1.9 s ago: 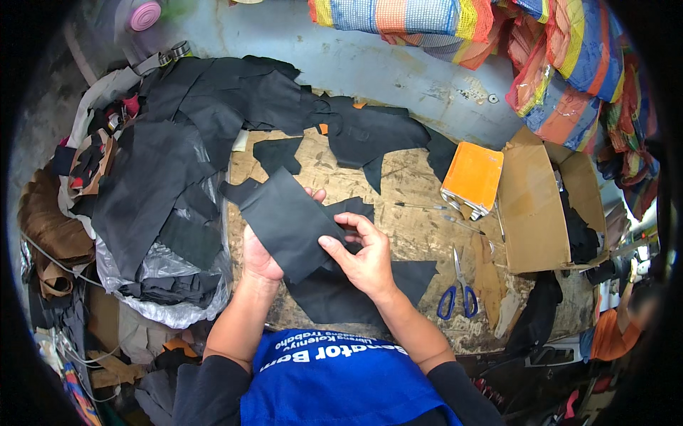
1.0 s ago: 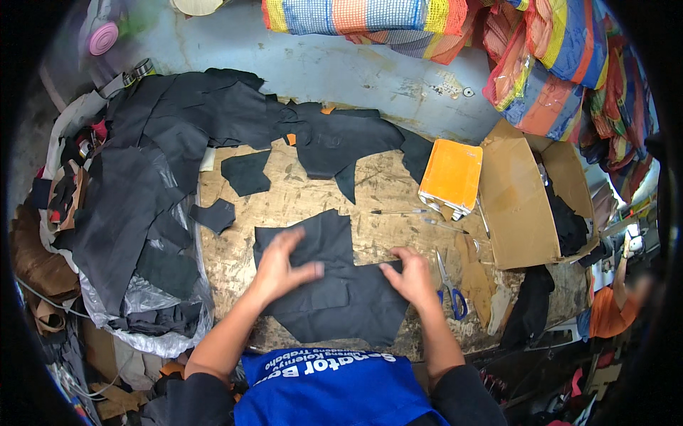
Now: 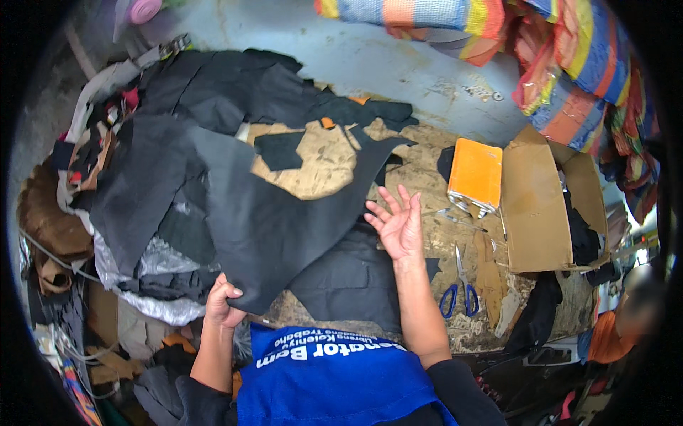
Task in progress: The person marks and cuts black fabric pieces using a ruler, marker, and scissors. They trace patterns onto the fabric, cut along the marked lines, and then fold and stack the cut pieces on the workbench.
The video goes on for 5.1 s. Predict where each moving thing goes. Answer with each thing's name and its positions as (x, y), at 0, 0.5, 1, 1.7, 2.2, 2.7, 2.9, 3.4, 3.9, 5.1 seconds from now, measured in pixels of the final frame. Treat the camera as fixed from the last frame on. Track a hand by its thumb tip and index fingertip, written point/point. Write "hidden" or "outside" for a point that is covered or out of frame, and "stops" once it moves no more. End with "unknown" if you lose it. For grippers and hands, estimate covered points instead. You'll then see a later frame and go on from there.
long tapered black leather piece: (280, 229) (306, 233) (325, 222) (334, 231) (360, 145) (361, 162) stops
small angular black leather scrap: (280, 150) (280, 150) (280, 150) (280, 150) (280, 150) (280, 150) (277, 141) (260, 141) (303, 200) (247, 183)
left hand: (236, 296)/(247, 260) (244, 263)/(246, 248) (196, 275)/(188, 253) (241, 255)/(235, 228) (282, 144)/(278, 119) (275, 156)/(257, 155) (267, 146)/(260, 146) (246, 126)/(258, 126) (254, 157)/(317, 152) (256, 166)/(257, 149)
right hand: (419, 194)/(396, 185) (400, 187)/(406, 185) (499, 204)/(495, 186) (449, 215)/(450, 205) (482, 155)/(484, 148) (330, 264)/(342, 231) (319, 261)/(330, 229) (313, 249)/(324, 215) (369, 215)/(361, 196) (353, 217)/(353, 210)

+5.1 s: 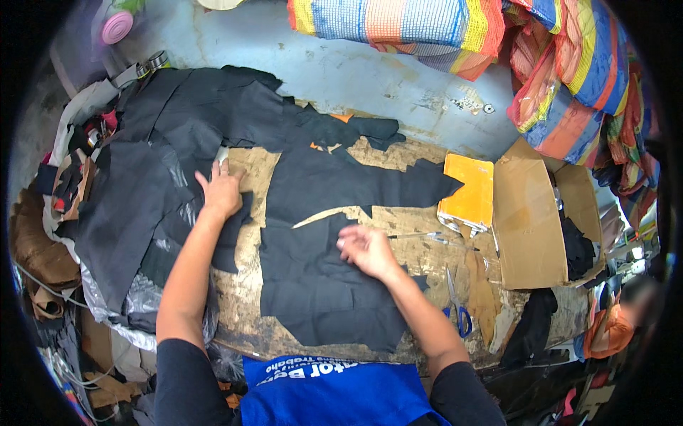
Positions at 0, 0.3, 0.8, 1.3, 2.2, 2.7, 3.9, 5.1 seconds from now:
dark greenish-black leather scrap: (375, 129) (375, 129) (384, 123) (345, 202) (317, 249) stops
pointed black leather scrap: (326, 131) (326, 131) (326, 131) (326, 131) (320, 127) (346, 141) (228, 224) (228, 224)
left hand: (237, 192)/(237, 173) (266, 202)/(251, 182) (272, 198)/(242, 173) (331, 198)/(334, 193) (307, 191)/(298, 179) (295, 151)/(338, 139) (272, 261)/(252, 238) (90, 270)/(91, 257)
right hand: (339, 245)/(339, 237) (385, 149)/(386, 128) (399, 125)/(396, 125) (363, 181)/(364, 182) (351, 141)/(351, 134) (385, 130)/(371, 125) (334, 312)/(340, 287) (149, 305)/(137, 268)

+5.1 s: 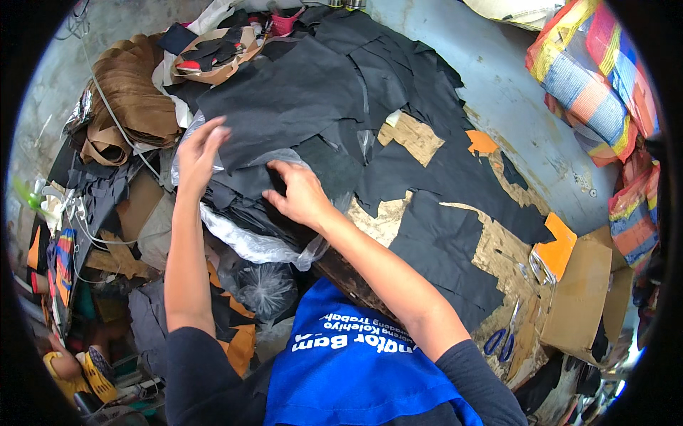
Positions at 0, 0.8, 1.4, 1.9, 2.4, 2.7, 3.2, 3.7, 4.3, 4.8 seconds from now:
rounded black leather scrap: (251, 192) (335, 267) (433, 237) stops
wide curved black leather piece: hidden hidden hidden (253, 204) (415, 267) (409, 242) (406, 238) (399, 170) (401, 155) (401, 155)
left hand: (219, 131)/(223, 122) (231, 235)/(308, 209) (284, 206)/(276, 191) (240, 166)/(227, 152) (394, 303)/(388, 291) (376, 267)/(397, 226) (370, 217)/(397, 209) (397, 133)/(402, 140) (335, 142)/(325, 130) (260, 146)/(253, 135)
right hand: (266, 199)/(275, 160) (399, 286)/(373, 260) (523, 349)/(537, 330) (530, 339)/(533, 334) (446, 257)/(449, 248) (471, 252)/(466, 228) (453, 266)/(457, 230) (413, 247)/(414, 238) (411, 252)/(413, 245) (309, 234)/(307, 226)

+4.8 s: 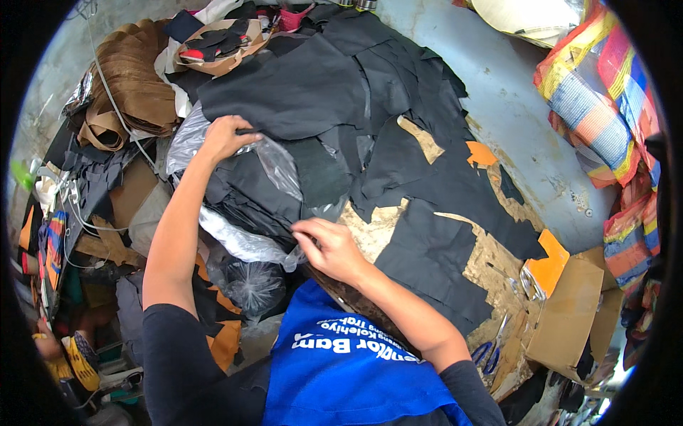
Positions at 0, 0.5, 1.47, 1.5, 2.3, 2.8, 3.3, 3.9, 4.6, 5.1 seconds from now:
large notched black leather piece: (245, 192) (249, 184) (259, 250) (260, 247) (409, 372) (464, 352) (409, 284) (458, 278) (467, 255) (453, 289)
left hand: (258, 142)/(251, 130) (266, 133)/(255, 126) (265, 131)/(250, 121) (265, 130)/(249, 120) (274, 232)/(271, 224) (332, 232)/(327, 212) (337, 233)/(332, 196) (352, 178)/(353, 177) (312, 127)/(319, 127) (439, 299)/(445, 303)
right hand: (301, 236)/(299, 228) (289, 200)/(271, 171) (259, 307)/(253, 288) (257, 319)/(251, 297) (498, 425)/outside (541, 369)/(537, 370) (495, 349)/(477, 341) (508, 343)/(511, 337) (527, 318)/(531, 309) (422, 384)/(423, 371)

